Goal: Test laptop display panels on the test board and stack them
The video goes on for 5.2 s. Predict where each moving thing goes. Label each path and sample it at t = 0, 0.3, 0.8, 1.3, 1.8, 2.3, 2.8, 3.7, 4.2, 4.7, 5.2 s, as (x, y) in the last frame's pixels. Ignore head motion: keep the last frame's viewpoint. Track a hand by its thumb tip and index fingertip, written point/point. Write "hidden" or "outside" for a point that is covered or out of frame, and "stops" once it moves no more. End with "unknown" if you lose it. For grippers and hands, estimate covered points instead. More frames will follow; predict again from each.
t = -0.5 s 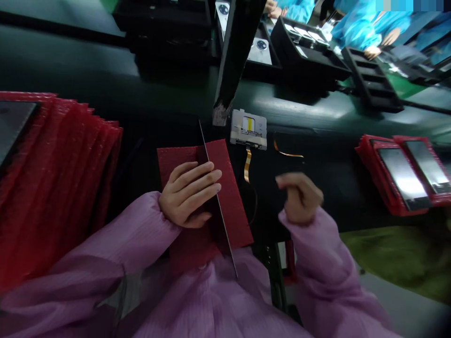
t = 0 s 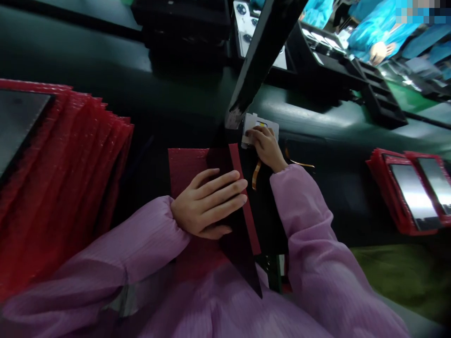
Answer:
display panel with silver back: (236, 221) (232, 219) (230, 214) (231, 214) (241, 196) (224, 173) (215, 169) (218, 170) (224, 177) (217, 169) (228, 177)
left hand: (233, 233)/(245, 199) (232, 234)/(245, 199) (232, 234)/(245, 198) (232, 238)/(247, 198) (192, 162)/(182, 142) (164, 153)/(215, 152) (173, 155)/(218, 153) (171, 156)/(216, 166) (181, 163)/(219, 165) (170, 161)/(211, 163) (179, 165)/(222, 171)
right hand: (255, 138)/(246, 133) (257, 138)/(245, 133) (258, 140)/(245, 132) (245, 141)/(244, 126) (248, 161)/(243, 167) (257, 138)/(251, 139) (209, 226)/(198, 185) (251, 221)/(258, 206) (210, 214)/(218, 151) (219, 210)/(221, 189) (293, 141)/(290, 129)

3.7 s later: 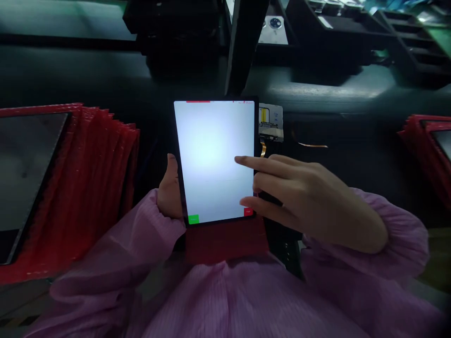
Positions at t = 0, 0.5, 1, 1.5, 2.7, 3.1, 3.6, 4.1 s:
display panel with silver back: (217, 161) (224, 167) (216, 161) (225, 166) (223, 170) (224, 173) (222, 169) (219, 166)
left hand: (171, 153)/(214, 157) (181, 158)/(218, 156) (171, 157)/(209, 155) (179, 159)/(216, 159) (174, 157)/(221, 160) (178, 152)/(240, 164) unknown
right hand: (245, 204)/(256, 191) (210, 202)/(207, 140) (215, 197)/(217, 177) (284, 118)/(283, 107) (303, 230)/(307, 241) (299, 240)/(299, 241) (299, 252)/(294, 248) (292, 244)/(288, 245)

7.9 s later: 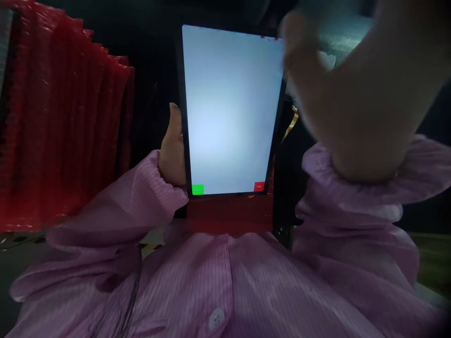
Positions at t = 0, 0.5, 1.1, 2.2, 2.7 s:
display panel with silver back: (230, 111) (221, 117) (236, 113) (250, 144) (255, 144)
left hand: (170, 101)/(205, 104) (166, 98)/(206, 98) (159, 100)/(220, 104) (225, 201)/(252, 175) (231, 204)/(268, 172)

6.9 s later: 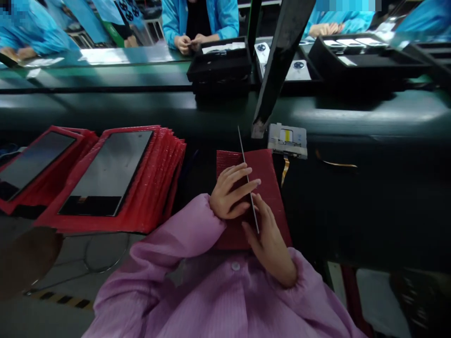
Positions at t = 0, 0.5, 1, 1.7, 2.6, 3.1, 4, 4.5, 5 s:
display panel with silver back: (248, 180) (264, 175) (240, 188) (241, 189) (243, 190) (244, 187) (206, 168) (172, 151) (63, 148)
red bubble-wrap sleeve: (254, 197) (254, 197) (254, 197) (254, 197) (254, 197) (253, 194) (214, 192) (183, 191) (79, 194)
left hand: (249, 210)/(261, 183) (225, 179)/(226, 164) (212, 174)/(208, 153) (214, 197)/(207, 186) (214, 207)/(208, 194) (235, 213)/(221, 188) unknown
right hand: (245, 224)/(255, 194) (268, 221)/(274, 193) (243, 225)/(239, 202) (253, 218)/(258, 200) (260, 216)/(259, 203) (265, 215)/(261, 207) (275, 214)/(270, 207) (269, 216)/(269, 207) (267, 216)/(267, 206)

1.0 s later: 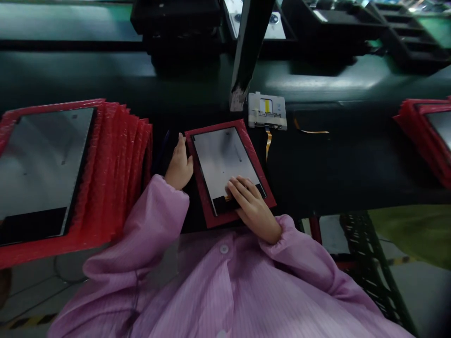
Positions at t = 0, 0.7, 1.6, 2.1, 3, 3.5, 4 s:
display panel with silver back: (225, 169) (226, 170) (228, 170) (230, 167) (183, 152) (125, 133) outside
red bubble-wrap sleeve: (228, 174) (228, 174) (228, 174) (228, 176) (196, 177) (164, 179) outside
left hand: (191, 158)/(182, 133) (198, 184)/(188, 173) (200, 195)/(190, 182) (224, 197)/(204, 173) unknown
right hand: (232, 206)/(226, 183) (242, 197)/(244, 178) (248, 194)/(246, 181) (253, 192)/(248, 185) (263, 189)/(257, 183) (258, 192)/(256, 183) (255, 192)/(253, 183)

